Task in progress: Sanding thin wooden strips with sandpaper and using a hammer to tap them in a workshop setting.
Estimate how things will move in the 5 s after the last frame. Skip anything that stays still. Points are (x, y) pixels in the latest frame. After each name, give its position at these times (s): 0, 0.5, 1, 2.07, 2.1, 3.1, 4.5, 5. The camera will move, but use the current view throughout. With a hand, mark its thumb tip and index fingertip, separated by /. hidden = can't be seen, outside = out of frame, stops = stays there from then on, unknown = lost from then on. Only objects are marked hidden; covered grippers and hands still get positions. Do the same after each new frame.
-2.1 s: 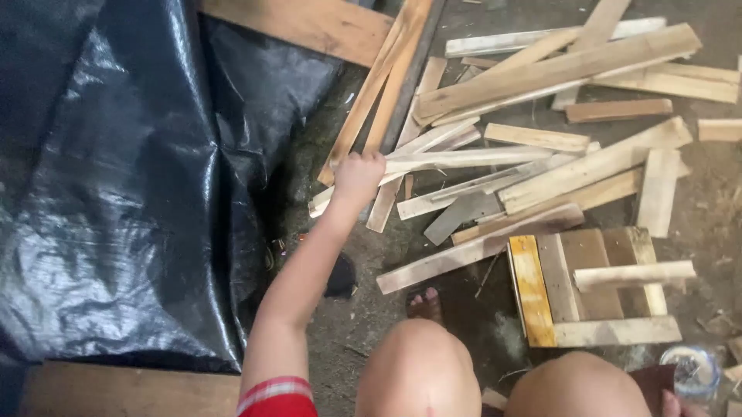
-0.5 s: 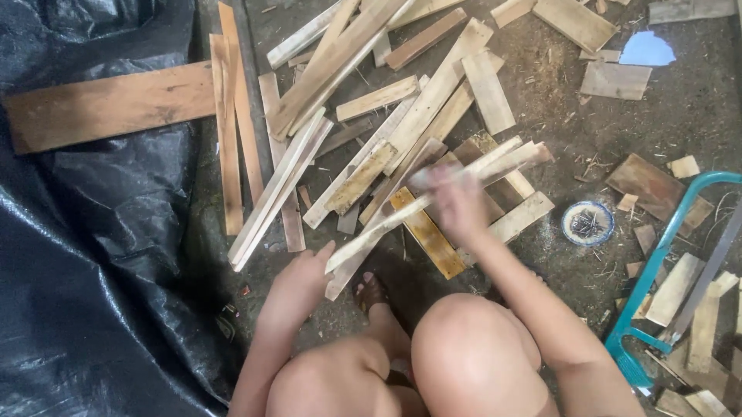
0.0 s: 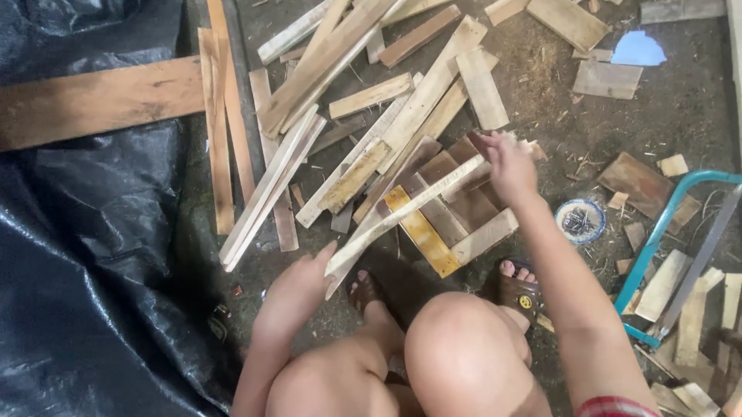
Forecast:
long pale wooden strip: (417, 203) (426, 201) (422, 201) (422, 204) (422, 205) (423, 202) (428, 217) (430, 219)
dark red sandpaper piece: (481, 144) (487, 144) (453, 161) (435, 177) (437, 177) (479, 137) (500, 169) (462, 202)
left hand: (331, 278)/(330, 245) (336, 276)/(338, 242) (341, 280)/(343, 244) (349, 281)/(359, 244) (350, 281)/(359, 245) (347, 281)/(355, 247) (338, 297)/(358, 244) (340, 310)/(356, 244)
right hand: (486, 154)/(481, 146) (491, 149)/(484, 142) (464, 169)/(446, 165) (448, 186)/(437, 187) (451, 182)/(437, 185) (479, 141)/(476, 156) (500, 179)/(494, 174) (471, 218)/(457, 207)

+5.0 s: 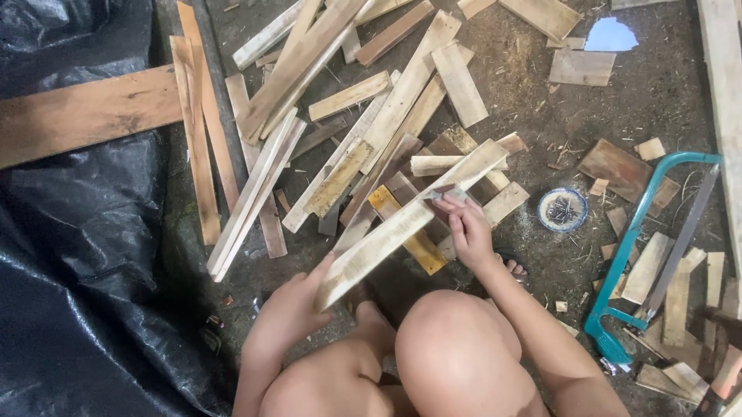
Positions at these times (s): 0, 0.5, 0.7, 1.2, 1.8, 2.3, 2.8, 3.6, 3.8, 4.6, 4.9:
long pale wooden strip: (410, 219) (399, 231) (392, 239) (379, 243) (364, 237) (367, 242) (357, 242) (353, 210) (346, 214) (316, 206) (308, 206)
dark red sandpaper piece: (443, 199) (443, 217) (438, 224) (467, 207) (407, 193) (445, 157) (422, 167) (432, 166) (450, 157) (437, 146) (413, 139)
left hand: (324, 316)/(338, 248) (309, 326)/(308, 262) (303, 340)/(303, 273) (288, 334)/(287, 277) (277, 317)/(274, 263) (305, 321)/(294, 258) (304, 308)/(286, 257) (278, 262)/(263, 224) (272, 258)/(262, 247) (242, 224)/(239, 239) (241, 227)/(248, 221)
right hand: (452, 214)/(439, 204) (457, 227)/(450, 232) (455, 232)/(451, 240) (488, 212)/(480, 219) (411, 205)/(398, 200) (447, 159)/(441, 158) (436, 165)/(430, 159) (442, 180)/(433, 168) (458, 168)/(451, 163) (445, 155)/(440, 150) (418, 150)/(410, 147)

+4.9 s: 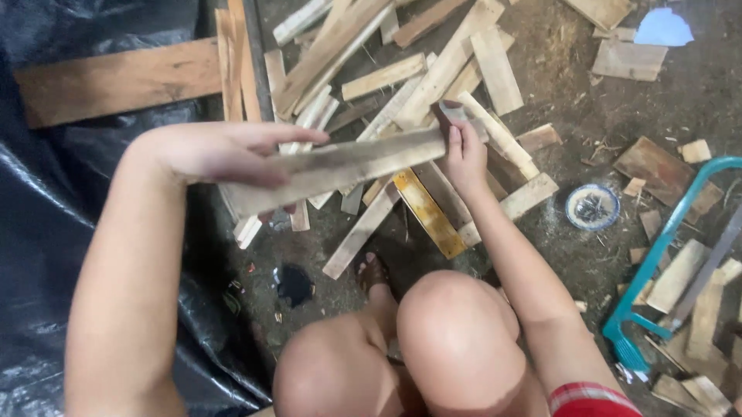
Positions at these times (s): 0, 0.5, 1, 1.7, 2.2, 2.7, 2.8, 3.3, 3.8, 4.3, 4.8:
long pale wooden strip: (345, 166) (362, 176) (365, 181) (369, 191) (356, 188) (349, 174) (349, 177) (342, 187) stops
dark red sandpaper piece: (450, 116) (406, 119) (389, 137) (378, 153) (461, 118) (461, 117) (460, 120) (453, 123) (366, 144) (362, 152) (447, 125)
left hand: (284, 177)/(288, 176) (302, 196)/(309, 168) (314, 204)/(323, 176) (321, 224)/(327, 195) (295, 206)/(316, 183) (165, 232)/(245, 186) (171, 243)/(236, 192) (210, 225)/(236, 211) (222, 225)/(237, 215) (226, 231)/(238, 220) (216, 229)/(223, 201)
right hand: (454, 127)/(445, 123) (412, 133)/(399, 124) (397, 155)/(385, 149) (394, 162)/(383, 159) (468, 124)/(465, 120) (467, 125)/(463, 122) (466, 125)/(463, 122) (456, 128)/(452, 126) (376, 150)/(360, 146) (379, 157)/(372, 154) (459, 135)/(453, 131)

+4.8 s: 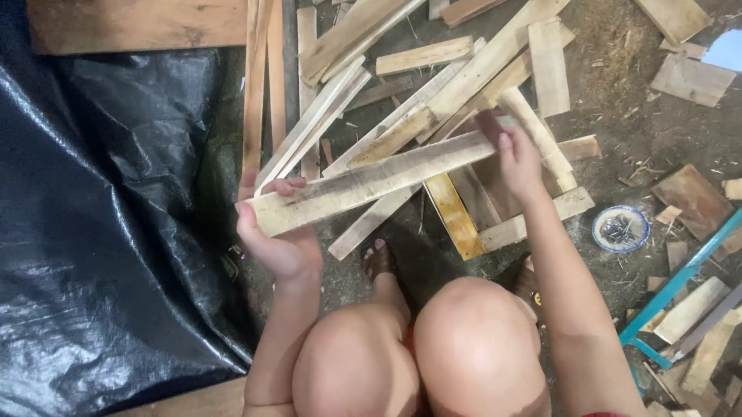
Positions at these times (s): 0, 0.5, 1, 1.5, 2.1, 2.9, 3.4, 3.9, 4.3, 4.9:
long pale wooden strip: (380, 180) (387, 172) (383, 176) (388, 174) (390, 178) (408, 209) (407, 223) (408, 214) (403, 224) (421, 243)
dark red sandpaper piece: (493, 125) (454, 138) (492, 137) (521, 120) (529, 134) (479, 153) (528, 157) (474, 178) (531, 159) (474, 169)
left hand: (241, 206)/(250, 175) (278, 191)/(259, 181) (280, 190)/(253, 181) (253, 203)/(223, 186) (258, 206)/(267, 194) (250, 297)/(306, 257) (224, 252)/(280, 268) (231, 245)/(275, 257) (233, 246)/(279, 261) (249, 290)/(297, 294)
right hand: (504, 137)/(498, 132) (461, 161)/(451, 155) (484, 156)/(477, 147) (526, 131)/(523, 122) (532, 142)/(527, 137) (488, 174)/(479, 155) (535, 169)/(529, 162) (486, 199)/(473, 192) (540, 172)/(532, 167) (481, 191)/(466, 177)

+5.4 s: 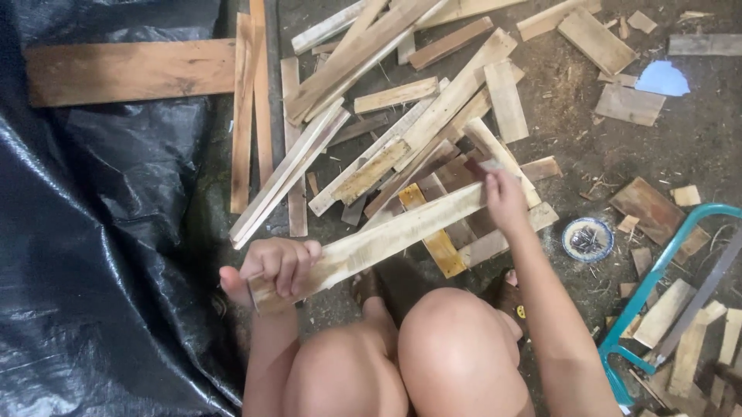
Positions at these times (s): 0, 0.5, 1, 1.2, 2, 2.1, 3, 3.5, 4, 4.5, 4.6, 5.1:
long pale wooden strip: (378, 243) (366, 229) (357, 205) (376, 186) (355, 175) (337, 216) (318, 227) (328, 216) (320, 202) (321, 200) (318, 197) (320, 204)
dark red sandpaper piece: (485, 168) (486, 173) (436, 194) (434, 166) (382, 155) (360, 190) (440, 169) (394, 178) (405, 185) (451, 170) (440, 173) (451, 173)
left hand: (217, 274)/(266, 286) (210, 232)/(251, 257) (169, 272)/(243, 262) (176, 256)/(258, 267) (290, 198)/(294, 154) (284, 223)/(287, 155) (244, 246)/(262, 226) (254, 221)/(257, 214) (223, 197)/(236, 200) (223, 196)/(247, 206) (225, 196)/(245, 206) (230, 198)/(233, 201)
right hand: (485, 176)/(479, 172) (494, 182)/(491, 179) (468, 174)/(455, 177) (447, 131)/(438, 134) (367, 182)/(370, 146) (349, 216)/(362, 199) (442, 187)/(434, 173) (410, 188)/(399, 183) (415, 197)/(407, 183) (456, 181)/(458, 167) (441, 186)/(440, 171) (456, 180)/(454, 175)

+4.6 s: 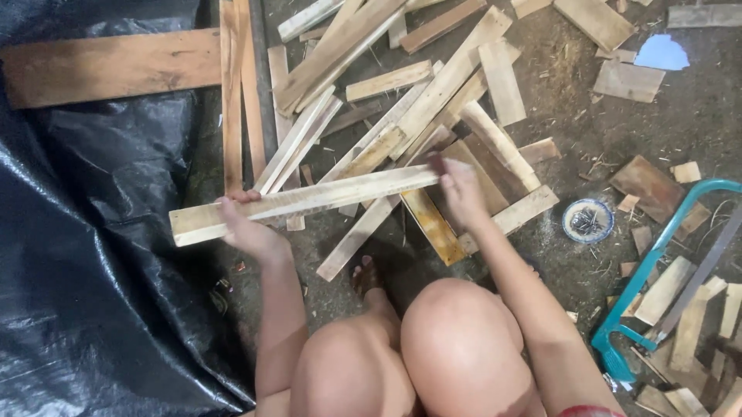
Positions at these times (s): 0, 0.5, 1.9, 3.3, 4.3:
long pale wooden strip: (317, 197) (319, 203) (322, 219) (308, 216) (324, 209)
dark red sandpaper piece: (439, 164) (450, 164) (445, 168) (442, 182) (453, 161)
left hand: (220, 201)/(242, 210) (226, 202)/(229, 205) (264, 223)/(252, 220) (241, 215)/(236, 213) (245, 212)/(239, 210)
right hand: (441, 178)/(439, 162) (456, 170)/(454, 166) (451, 180)/(454, 181) (452, 193)/(453, 179) (457, 171)/(462, 167)

